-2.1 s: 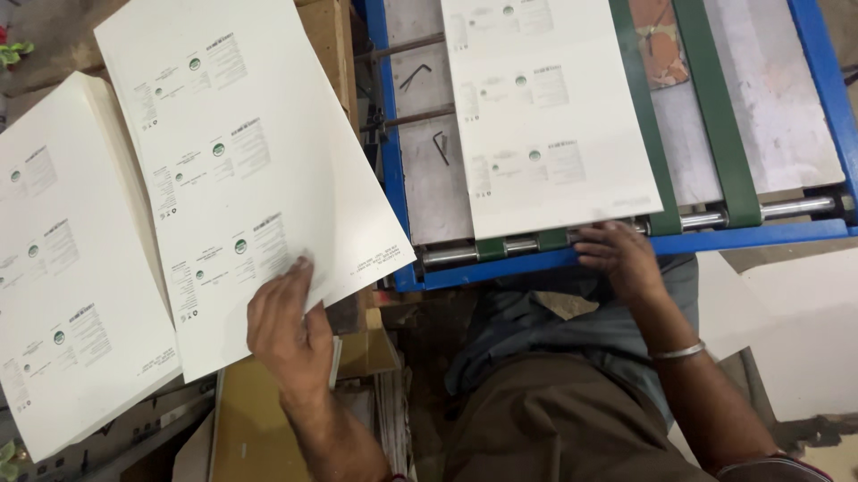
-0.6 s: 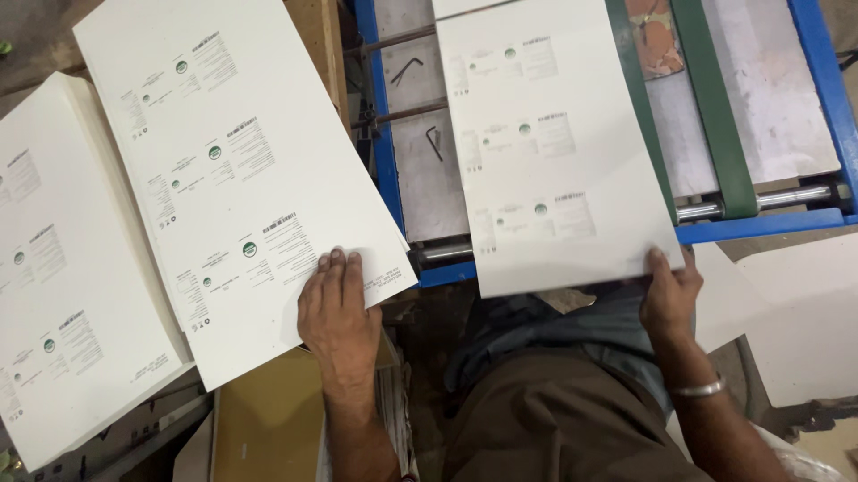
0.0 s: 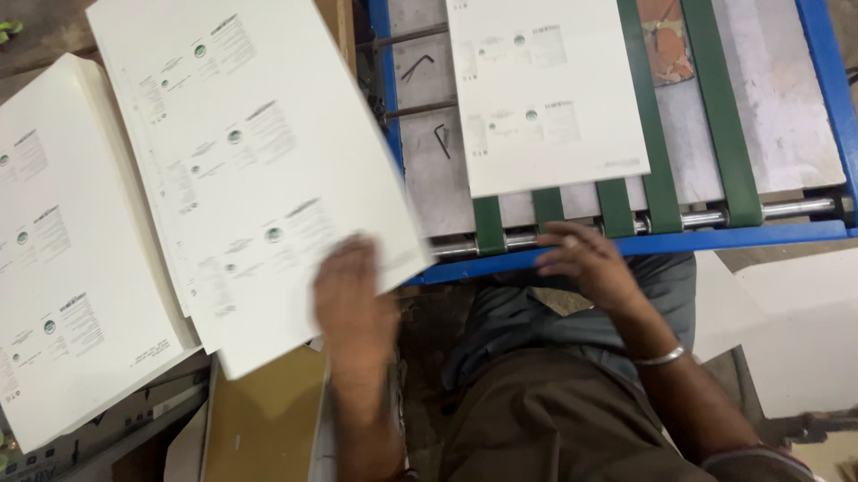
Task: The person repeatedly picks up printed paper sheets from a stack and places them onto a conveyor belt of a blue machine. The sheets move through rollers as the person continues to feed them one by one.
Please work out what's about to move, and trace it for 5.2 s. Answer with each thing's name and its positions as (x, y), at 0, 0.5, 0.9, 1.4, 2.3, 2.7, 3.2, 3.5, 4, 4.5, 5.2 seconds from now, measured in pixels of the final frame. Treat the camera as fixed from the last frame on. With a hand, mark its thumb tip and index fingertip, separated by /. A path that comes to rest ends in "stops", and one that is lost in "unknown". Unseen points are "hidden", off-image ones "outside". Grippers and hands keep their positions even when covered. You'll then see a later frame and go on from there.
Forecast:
white printed paper sheet: (263, 147) (483, 102) (567, 149) (557, 115) (582, 51) hidden hidden hidden hidden hidden hidden
white printed paper sheet: hidden (237, 141) (248, 140) (252, 149) (422, 119) (570, 130) (559, 118) (562, 69) (562, 69) (562, 69) hidden
white printed paper sheet: hidden hidden hidden hidden (228, 156) (249, 144) (257, 147) (247, 146) (388, 119) (587, 107) (555, 104)
white printed paper sheet: hidden hidden hidden hidden hidden hidden hidden hidden (230, 133) (230, 133) (252, 140)
left hand: (385, 280)/(372, 241) (394, 266)/(364, 231) (365, 270)/(360, 246) (364, 281)/(360, 248) (447, 273)/(418, 233) (373, 262)/(367, 238) (367, 272)/(365, 242) (328, 275)/(324, 241) (518, 292)/(499, 245) (366, 258)/(359, 229) (364, 277)/(358, 244)
right hand: (566, 238)/(549, 225) (622, 197)/(627, 184) (668, 257)/(671, 245) (647, 215)/(650, 205) (587, 216)/(584, 202) (670, 238)/(674, 224) (638, 238)/(641, 228) (621, 207)/(606, 206) (520, 250)/(511, 229) (669, 215)/(676, 200) (639, 200)/(643, 192)

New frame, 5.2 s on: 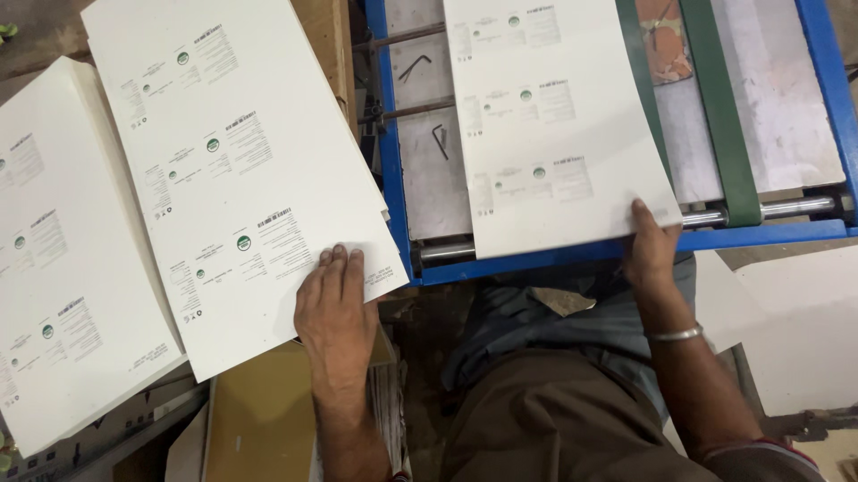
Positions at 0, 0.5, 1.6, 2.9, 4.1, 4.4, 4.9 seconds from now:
white printed paper sheet: (552, 107) (540, 59) hidden hidden hidden hidden hidden
white printed paper sheet: (239, 157) (303, 144) (558, 142) hidden hidden hidden hidden
white printed paper sheet: hidden (154, 182) (227, 147) (557, 103) (557, 60) stops
white printed paper sheet: hidden hidden hidden (231, 132) (212, 140) (380, 136) (583, 120)
left hand: (360, 285)/(354, 253) (434, 269)/(429, 236) (352, 262)/(340, 237) (365, 218)/(332, 182) (288, 265)/(283, 232) (505, 284)/(485, 243) (347, 239)/(340, 222)
right hand: (638, 203)/(643, 195) (519, 263)/(498, 245) (651, 259)/(659, 255) (666, 206)/(676, 186) (589, 216)/(574, 210) (511, 250)/(498, 230) (667, 223)/(676, 204)

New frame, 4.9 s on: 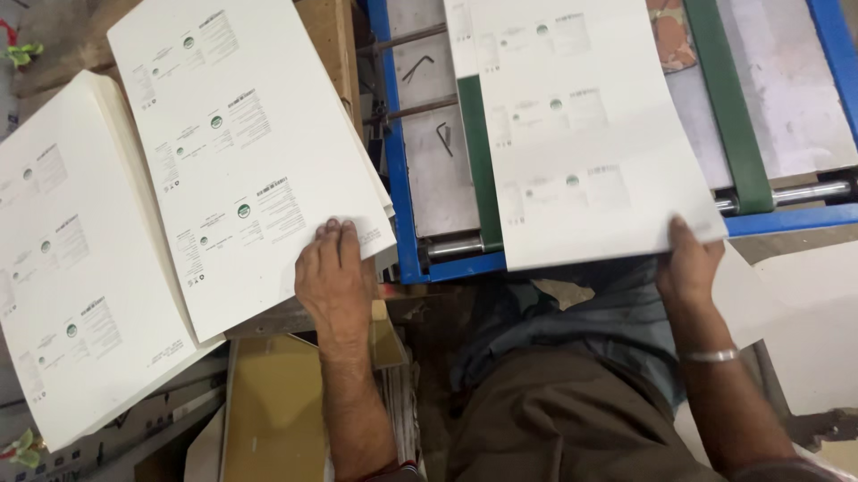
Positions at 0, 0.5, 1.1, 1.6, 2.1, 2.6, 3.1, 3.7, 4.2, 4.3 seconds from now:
white printed paper sheet: (585, 118) (559, 128) (550, 49) (550, 49) hidden hidden hidden hidden hidden hidden
white printed paper sheet: (244, 141) (242, 141) (235, 147) (397, 129) (574, 146) (556, 96) (536, 52) (536, 52) hidden hidden
white printed paper sheet: hidden hidden hidden (216, 156) (243, 139) (248, 141) (312, 143) (582, 97) (563, 135) (559, 114)
white printed paper sheet: hidden hidden hidden hidden hidden hidden (175, 189) (175, 189) (250, 139) (252, 140)
left hand: (354, 242)/(346, 225) (353, 249)/(346, 236) (338, 268)/(333, 240) (485, 283)/(456, 239) (351, 250)/(349, 235) (356, 267)/(354, 239) (452, 268)/(445, 236) (359, 250)/(350, 230) (355, 261)/(356, 238) (359, 261)/(359, 237)
right hand: (677, 219)/(685, 200) (652, 229)/(659, 218) (608, 186)/(592, 186) (568, 212)/(560, 197) (682, 256)/(683, 243) (645, 191)/(638, 188) (523, 263)/(497, 248) (667, 207)/(679, 190) (651, 241)/(660, 225) (645, 215)/(650, 205)

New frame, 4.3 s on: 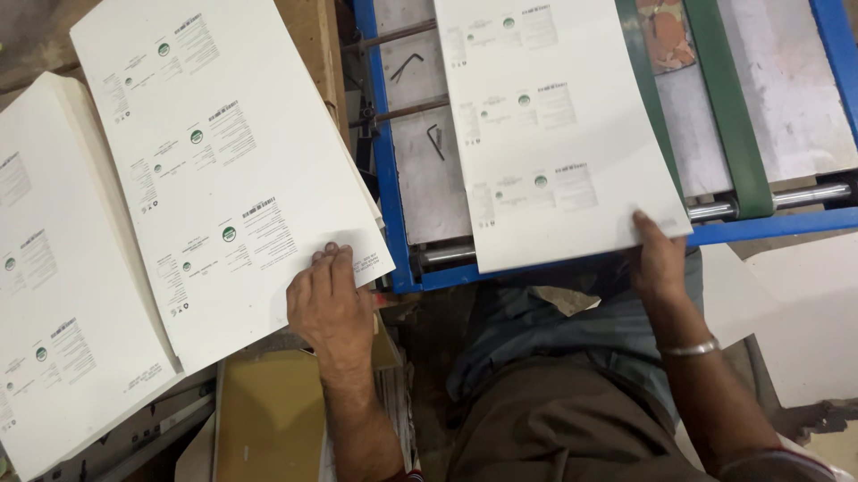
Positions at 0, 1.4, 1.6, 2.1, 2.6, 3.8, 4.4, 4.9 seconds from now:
white printed paper sheet: (225, 150) (565, 130) (555, 149) (549, 62) (549, 62) hidden hidden hidden
white printed paper sheet: hidden (216, 139) (222, 138) (220, 142) (367, 123) (550, 98) (551, 55) (551, 55)
white printed paper sheet: hidden hidden hidden hidden (176, 147) (220, 143) (358, 125) (566, 93)
left hand: (346, 272)/(345, 247) (336, 257)/(338, 240) (340, 268)/(339, 244) (345, 272)/(339, 245) (526, 299)/(507, 250) (344, 266)/(343, 238) (518, 286)/(501, 248) (339, 251)/(328, 225)
right hand: (639, 215)/(644, 204) (670, 248)/(676, 233) (658, 267)/(665, 255) (619, 199)/(607, 196) (524, 244)/(512, 218) (642, 200)/(641, 189) (512, 258)/(492, 235) (665, 201)/(676, 184)

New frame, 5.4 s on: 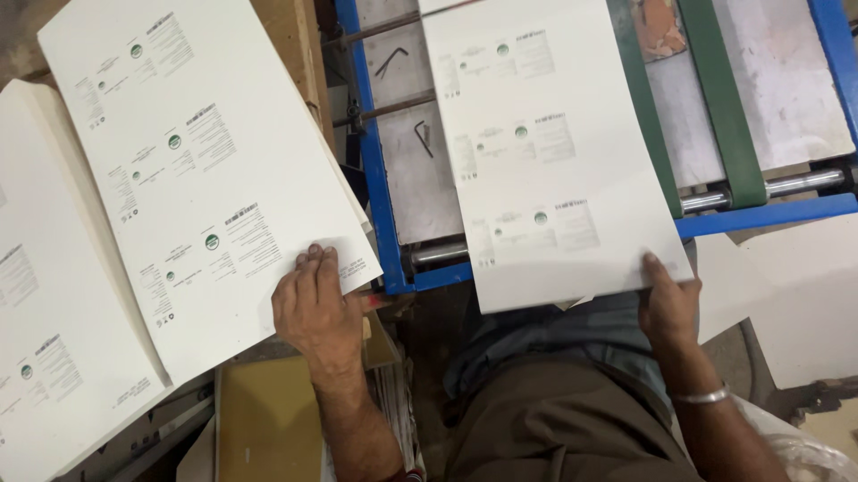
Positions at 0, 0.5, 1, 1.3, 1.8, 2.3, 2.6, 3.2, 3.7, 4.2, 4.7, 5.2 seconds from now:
white printed paper sheet: (547, 147) (547, 69) (547, 69) (547, 69) hidden hidden hidden hidden hidden hidden hidden hidden
white printed paper sheet: (204, 157) (194, 161) (396, 110) (566, 97) (553, 161) (529, 71) (529, 71) hidden hidden hidden hidden hidden
white printed paper sheet: hidden hidden (191, 148) (191, 148) (211, 154) (194, 158) (245, 167) (553, 108) (542, 159) (552, 75) (552, 75) hidden
white printed paper sheet: hidden hidden hidden hidden hidden hidden (116, 209) (116, 209) (205, 156) (198, 150) (420, 91) (556, 142)
left hand: (327, 273)/(329, 251) (314, 277)/(311, 247) (503, 292)/(476, 246) (351, 260)/(330, 224) (335, 263)/(342, 242) (302, 282)/(293, 247) (406, 280)/(395, 242) (340, 256)/(322, 224) (329, 268)/(331, 246) (300, 272)/(296, 240) (506, 286)/(471, 239) (339, 260)/(338, 244)
right hand: (650, 257)/(655, 249) (604, 218)/(588, 214) (543, 234)/(537, 212) (659, 205)/(672, 185) (654, 273)/(661, 260) (610, 207)/(595, 204) (542, 258)/(520, 243) (666, 207)/(674, 186) (657, 263)/(660, 252) (590, 220)/(575, 215) (551, 231)/(543, 211) (654, 259)/(656, 248)

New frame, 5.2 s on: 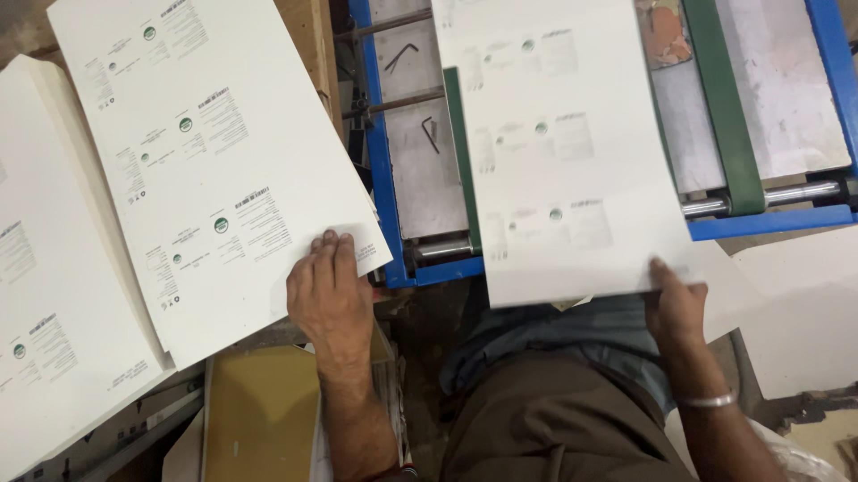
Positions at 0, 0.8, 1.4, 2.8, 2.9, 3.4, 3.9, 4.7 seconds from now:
white printed paper sheet: (567, 141) (535, 75) (535, 75) hidden hidden hidden hidden hidden
white printed paper sheet: (214, 139) (216, 145) (381, 133) (579, 15) (579, 15) (579, 15) (579, 15) hidden
white printed paper sheet: hidden hidden (172, 195) (236, 173) (236, 167) (419, 137) (535, 161) (524, 72)
white printed paper sheet: hidden hidden hidden hidden hidden (270, 115) (270, 115) (214, 165)
left hand: (345, 254)/(345, 238) (330, 266)/(320, 234) (474, 282)/(444, 233) (335, 294)/(325, 256) (313, 284)/(307, 251) (439, 281)/(421, 246) (349, 296)/(323, 266) (317, 298)/(310, 261)
right hand: (658, 261)/(660, 251) (602, 225)/(587, 220) (576, 208)/(571, 191) (599, 205)/(582, 208) (586, 217)/(573, 214) (542, 222)/(538, 215) (622, 261)/(618, 255) (578, 214)/(565, 211)

